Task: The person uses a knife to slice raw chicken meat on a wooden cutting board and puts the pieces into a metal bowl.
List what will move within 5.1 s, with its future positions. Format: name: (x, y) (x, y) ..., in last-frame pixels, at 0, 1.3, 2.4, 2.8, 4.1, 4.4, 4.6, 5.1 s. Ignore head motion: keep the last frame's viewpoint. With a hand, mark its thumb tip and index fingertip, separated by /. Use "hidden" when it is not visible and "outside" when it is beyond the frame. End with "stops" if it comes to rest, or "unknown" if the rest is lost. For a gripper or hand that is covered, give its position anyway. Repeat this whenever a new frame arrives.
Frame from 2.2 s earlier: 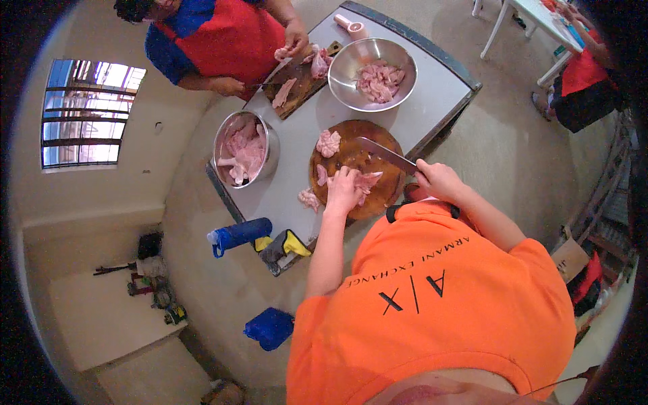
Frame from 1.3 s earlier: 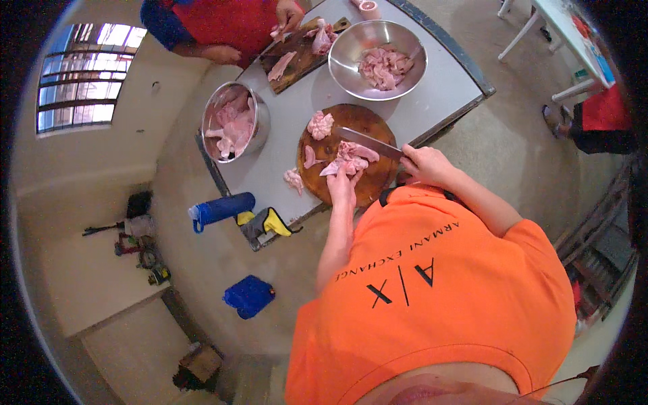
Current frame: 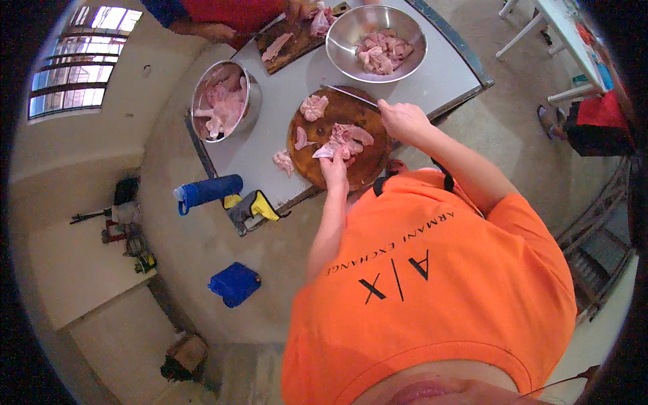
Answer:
large kitchen knife: (356, 97) (377, 119) (379, 124) (378, 126) (378, 122) (365, 139) (361, 146) (391, 131)
left hand: (339, 146)/(337, 143) (339, 152)/(336, 148) (324, 116)/(312, 99) (323, 106)/(315, 107) (324, 153)/(317, 147) (328, 154)/(317, 156) (333, 153)/(326, 157) (351, 74)/(346, 72)
right hand: (387, 116)/(388, 110) (399, 134)/(405, 132) (402, 140)/(408, 138) (402, 142)/(409, 140) (401, 140)/(407, 136) (394, 151)/(400, 145) (393, 156)/(399, 151) (416, 149)/(423, 147)

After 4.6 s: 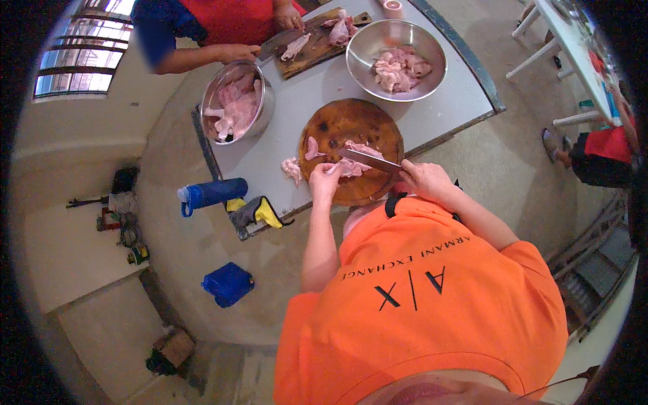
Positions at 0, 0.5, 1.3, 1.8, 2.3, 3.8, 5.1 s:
large kitchen knife: (373, 162) (403, 149) (407, 148) (394, 145) (393, 142) (390, 141) (363, 127)
small raw chicken strip: hidden hidden (346, 97) (337, 122) (333, 126) (338, 127) (339, 118)
left hand: (343, 165)/(334, 168) (369, 89)/(365, 86) (342, 99)/(344, 100) (334, 126)/(327, 127) (327, 128)/(327, 129) (333, 134)/(328, 135) (338, 124)/(330, 121)
right hand: (404, 174)/(409, 169) (426, 169)/(433, 168) (429, 168)/(435, 168) (420, 163)/(426, 165) (417, 162)/(424, 163) (416, 162)/(422, 162) (395, 148)/(394, 139)

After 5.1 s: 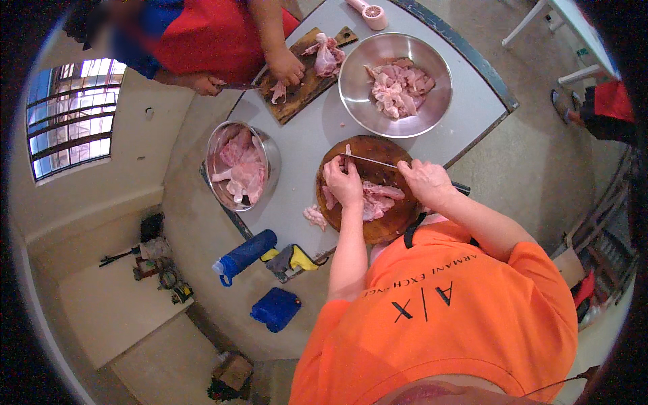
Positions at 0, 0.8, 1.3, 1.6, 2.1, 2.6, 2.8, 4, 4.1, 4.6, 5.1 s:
large kitchen knife: (376, 162) (361, 157) (417, 170) (415, 167) (427, 166) (442, 162) (439, 162) (422, 166) (421, 166) (399, 186) (402, 184)
large bone-in raw chicken piece: (378, 199) (378, 199) (378, 199) (378, 199) (378, 199) (378, 199) (378, 199) (377, 200) (377, 192) (377, 185) (377, 191)
small raw chicken strip: (348, 154) (343, 152) (350, 168) (349, 169) (367, 108) hidden hidden hidden hidden hidden hidden
left hand: (349, 160)/(340, 159) (346, 165)/(341, 158) (337, 163)/(332, 160) (351, 171)/(343, 161) (364, 114)/(367, 107) (400, 99)/(401, 87) (390, 97)/(389, 85) (371, 194)/(370, 180) (369, 184)/(366, 168) (374, 189)/(354, 191) (368, 197)/(357, 193)
right hand: (412, 178)/(409, 168) (383, 183)/(393, 166) (445, 196)/(451, 192) (444, 192)/(449, 189) (451, 194)/(457, 190) (461, 194)/(467, 192) (460, 192)/(465, 191) (449, 186)/(454, 181) (449, 186)/(454, 181) (436, 201)/(437, 194) (441, 193)/(440, 185)

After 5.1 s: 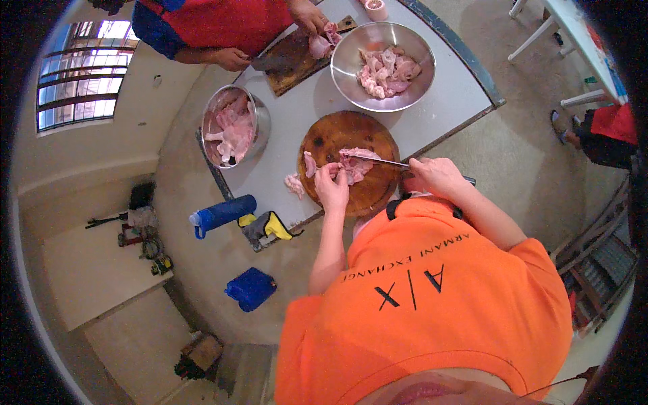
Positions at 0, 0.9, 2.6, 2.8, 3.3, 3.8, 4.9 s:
large kitchen knife: (381, 161) (401, 153) (392, 153) (391, 152) (374, 186) (386, 177) (384, 181)
large bone-in raw chicken piece: (356, 165) (327, 140) (335, 145) (354, 140) (348, 153) stops
left hand: (347, 171)/(337, 167) (334, 157)/(330, 149) (336, 156)/(335, 137) (336, 154)/(336, 143) (344, 157)/(344, 154) (347, 169)/(343, 156) (347, 171)/(344, 156)
right hand: (419, 175)/(419, 167) (424, 177)/(432, 176) (412, 184)/(420, 184) (411, 183)/(419, 184) (404, 206)/(410, 201) (411, 199)/(413, 200) (407, 199)/(409, 199)

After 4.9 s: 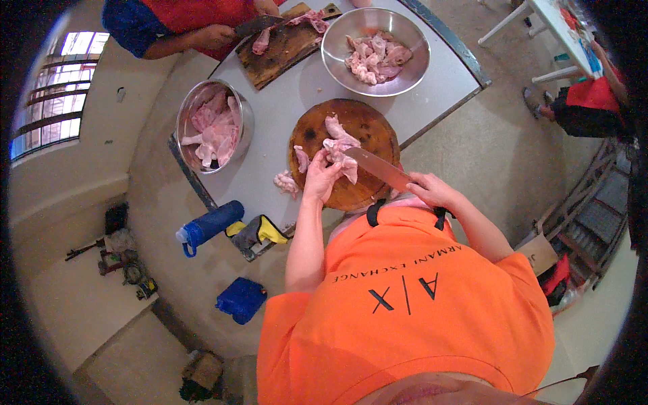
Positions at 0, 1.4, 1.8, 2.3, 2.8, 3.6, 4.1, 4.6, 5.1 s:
large kitchen knife: (382, 169) (384, 177) (374, 174) (373, 166) (367, 175) (383, 148) (377, 157) (383, 161) (379, 164)
large bone-in raw chicken piece: (340, 147) (342, 144) (338, 144) (336, 144) (339, 141) (337, 134) (338, 136) (344, 141) (345, 142)
left hand: (341, 163)/(335, 147) (338, 156)/(335, 147) (338, 170)/(336, 162) (338, 172)/(327, 162) (333, 170)/(329, 165) (333, 147)/(326, 143) (335, 150)/(330, 142) (344, 152)/(338, 144) (344, 153)/(338, 146)
right hand: (407, 185)/(409, 185) (406, 192)/(404, 193) (400, 191)/(399, 191) (401, 188)/(406, 185) (400, 192)/(405, 187) (401, 176)/(407, 174) (397, 184)/(403, 182) (398, 191)/(407, 191) (395, 192)/(402, 193)

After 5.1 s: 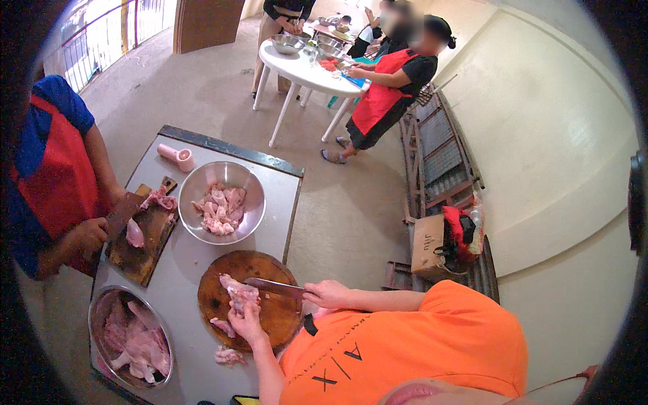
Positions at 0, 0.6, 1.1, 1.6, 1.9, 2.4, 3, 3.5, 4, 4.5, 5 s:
large kitchen knife: (277, 289) (279, 287) (279, 282) (279, 286) (273, 285) (273, 286) (269, 291) (264, 293) (261, 297) stops
large bone-in raw chicken piece: (240, 294) (240, 292) (238, 289) (232, 293) stops
left hand: (247, 302)/(237, 301) (247, 303)/(235, 299) (249, 301)/(240, 292) (246, 313)/(236, 312) (247, 302)/(238, 307) (244, 303)/(239, 308) (240, 308)/(238, 310) (243, 310)/(240, 310) (243, 311)/(240, 311) stops
right hand: (306, 296)/(311, 293) (304, 298)/(308, 295) (301, 290)/(302, 287) (307, 283)/(307, 282) (301, 280)/(301, 277) (300, 280)/(302, 275) (296, 284)/(295, 280) (291, 284)/(290, 281) (289, 288)/(287, 284) stops

